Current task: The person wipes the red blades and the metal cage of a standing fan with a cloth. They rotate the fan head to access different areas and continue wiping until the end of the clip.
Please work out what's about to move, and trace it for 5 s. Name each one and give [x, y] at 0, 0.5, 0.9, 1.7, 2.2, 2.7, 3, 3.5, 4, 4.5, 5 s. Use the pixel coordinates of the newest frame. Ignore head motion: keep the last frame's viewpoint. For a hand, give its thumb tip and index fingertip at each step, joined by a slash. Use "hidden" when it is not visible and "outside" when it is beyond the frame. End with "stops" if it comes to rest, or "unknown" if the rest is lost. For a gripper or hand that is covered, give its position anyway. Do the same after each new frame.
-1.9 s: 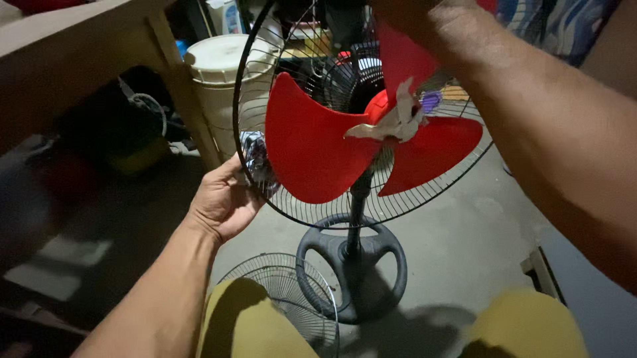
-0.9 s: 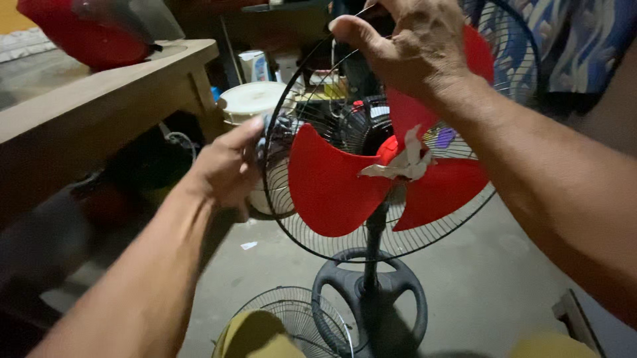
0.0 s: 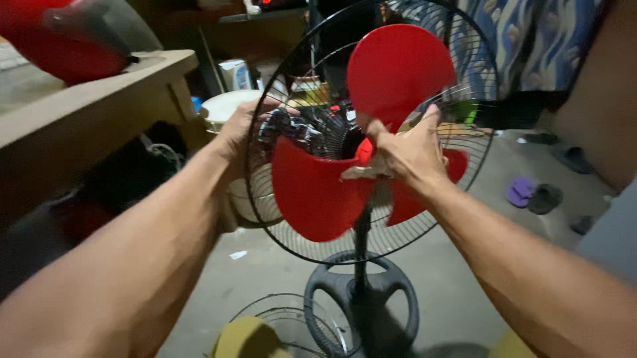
blue and white patterned cloth: [301, 129] [294, 128] [306, 136] [260, 151] [286, 126] [273, 137] [251, 156] [306, 150] [247, 195] [302, 160] [251, 215]
left hand: [280, 96]/[302, 109] [282, 97]/[304, 112] [288, 120]/[313, 124] [238, 134]/[265, 144] [277, 92]/[304, 104] [261, 116]/[281, 109] [233, 144]/[246, 131] [296, 119]/[315, 139] [230, 180]/[254, 178] [286, 146]/[306, 160] [234, 205]/[261, 207]
right hand: [363, 132]/[426, 108] [347, 159]/[369, 175] [346, 161]/[378, 149] [345, 167]/[375, 146] [347, 166]/[383, 138] [346, 166]/[380, 143] [344, 167]/[378, 138] [347, 166]/[380, 140] [346, 165]/[379, 141] [348, 164]/[377, 138] [345, 166]/[379, 135]

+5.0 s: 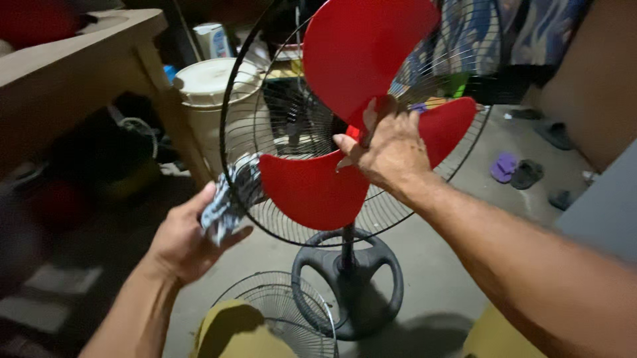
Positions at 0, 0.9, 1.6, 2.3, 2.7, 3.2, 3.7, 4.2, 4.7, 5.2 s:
blue and white patterned cloth: [233, 196] [295, 145] [269, 209] [259, 218] [250, 132] [239, 34] [332, 167] [419, 79] [373, 98] [367, 109]
red three-blade fan propeller: [370, 142] [372, 137] [370, 141] [369, 139] [366, 139] [367, 139] [372, 130] [373, 132] [358, 134] [356, 134]
left hand: [213, 185]/[244, 187] [271, 147]/[292, 146] [273, 187]/[285, 188] [256, 201]/[273, 198] [223, 105]/[254, 117] [198, 6]/[224, 38] [303, 139]/[341, 143] [375, 129]/[329, 103] [385, 133]/[342, 108] [392, 138]/[337, 111]
right hand: [337, 142]/[374, 107] [342, 142]/[377, 106] [339, 143]/[375, 108] [338, 142]/[373, 102] [337, 139]/[377, 97] [338, 141]/[383, 97] [352, 181]/[359, 134] [422, 85]/[439, 55] [373, 117]/[386, 106] [390, 97]/[380, 81]

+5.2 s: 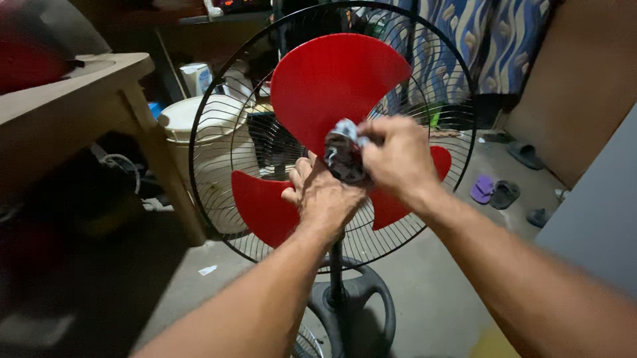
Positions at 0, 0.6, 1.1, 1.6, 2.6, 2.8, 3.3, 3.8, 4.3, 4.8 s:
blue and white patterned cloth: [345, 152] [335, 126] [314, 109] [372, 86] [336, 146] [367, 144] [368, 153] [376, 152] [386, 154] [393, 154]
left hand: [370, 178]/[318, 153] [367, 175]/[320, 156] [367, 185]/[319, 160] [365, 190]/[321, 154] [354, 187]/[320, 153] [359, 193]/[330, 179] [351, 194]/[335, 163] [344, 197]/[334, 155] [355, 196]/[335, 160] [357, 197]/[337, 178]
right hand: [365, 141]/[356, 127] [349, 109]/[337, 89] [334, 118]/[331, 80] [391, 62]/[393, 48] [348, 167]/[336, 136] [380, 164]/[367, 151] [367, 164]/[366, 169] [382, 163]/[369, 170] [402, 159]/[390, 157] [409, 164]/[405, 153]

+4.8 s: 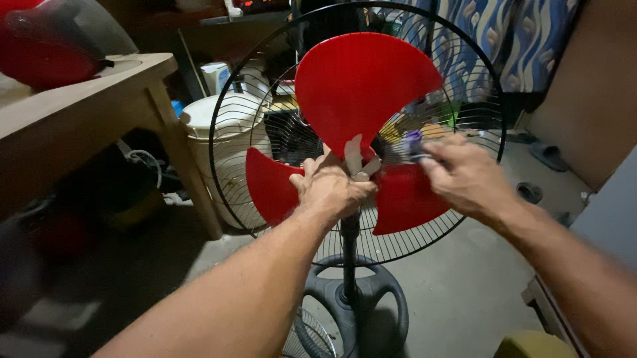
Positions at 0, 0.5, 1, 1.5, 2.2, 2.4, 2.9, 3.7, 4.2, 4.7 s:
blue and white patterned cloth: [411, 150] [393, 150] [472, 173] [444, 163] [446, 128] [444, 111] [440, 138] [465, 146] [461, 110] [430, 139]
left hand: [374, 193]/[354, 174] [371, 192]/[358, 153] [379, 186]/[356, 156] [381, 182]/[341, 152] [377, 195]/[361, 177] [380, 191]/[348, 150] [384, 184]/[363, 173] [379, 183]/[364, 170] [380, 183]/[359, 154] [379, 183]/[358, 173]
right hand: [428, 160]/[424, 149] [404, 175]/[393, 158] [477, 173]/[475, 158] [452, 169]/[455, 158] [446, 139]/[462, 127] [442, 113]/[458, 99] [442, 147]/[462, 144] [493, 129]/[502, 133] [473, 93]/[479, 90] [439, 152]/[439, 148]

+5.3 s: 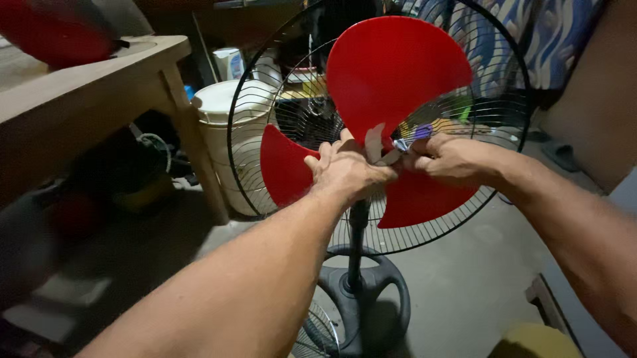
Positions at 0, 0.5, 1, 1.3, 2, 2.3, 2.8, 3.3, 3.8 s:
blue and white patterned cloth: [408, 146] [460, 173] [497, 184] [461, 212] [460, 93] [379, 122] [398, 115] [422, 112] [408, 103]
left hand: [393, 180]/[369, 165] [393, 179]/[361, 156] [396, 174]/[359, 156] [401, 165]/[356, 170] [399, 162]/[363, 174] [395, 162]/[359, 168] [397, 164]/[353, 156] [396, 168]/[358, 158] [401, 164]/[348, 149]
right hand: [417, 162]/[413, 156] [460, 184]/[465, 191] [482, 187]/[475, 182] [457, 213]/[451, 206] [477, 101]/[461, 95] [388, 133]/[389, 135] [404, 115]/[398, 125] [428, 130]/[443, 114] [428, 73]/[430, 68]

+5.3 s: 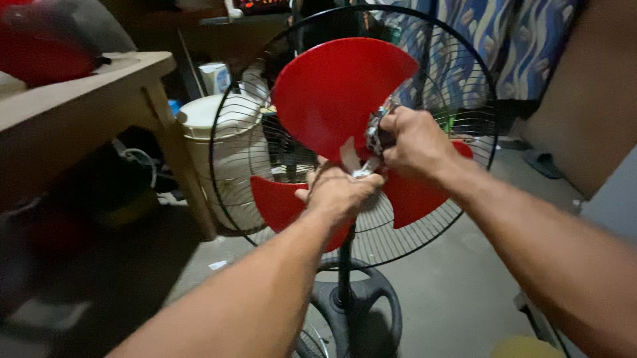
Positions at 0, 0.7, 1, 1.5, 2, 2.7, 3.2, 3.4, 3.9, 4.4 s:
blue and white patterned cloth: [378, 129] [395, 121] [429, 99] [451, 125] [408, 141] [406, 152] [401, 154] [407, 152] [410, 160] [420, 168]
red three-blade fan propeller: [358, 173] [366, 172] [367, 178] [368, 178] [371, 177] [374, 174] [367, 175] [368, 173] [373, 175] [378, 176]
left hand: [382, 181]/[342, 173] [386, 182]/[352, 174] [385, 190]/[343, 161] [387, 191]/[363, 162] [391, 191]/[359, 159] [392, 187]/[352, 155] [382, 187]/[347, 156] [384, 184]/[345, 156] [383, 177]/[352, 153] [387, 188]/[359, 150]
right hand: [392, 155]/[385, 135] [409, 143]/[408, 126] [417, 122]/[434, 107] [443, 144]/[461, 141] [411, 160]/[423, 153] [419, 162]/[419, 155] [412, 155]/[409, 146] [422, 160]/[422, 150] [435, 154]/[422, 153] [442, 163]/[430, 165]

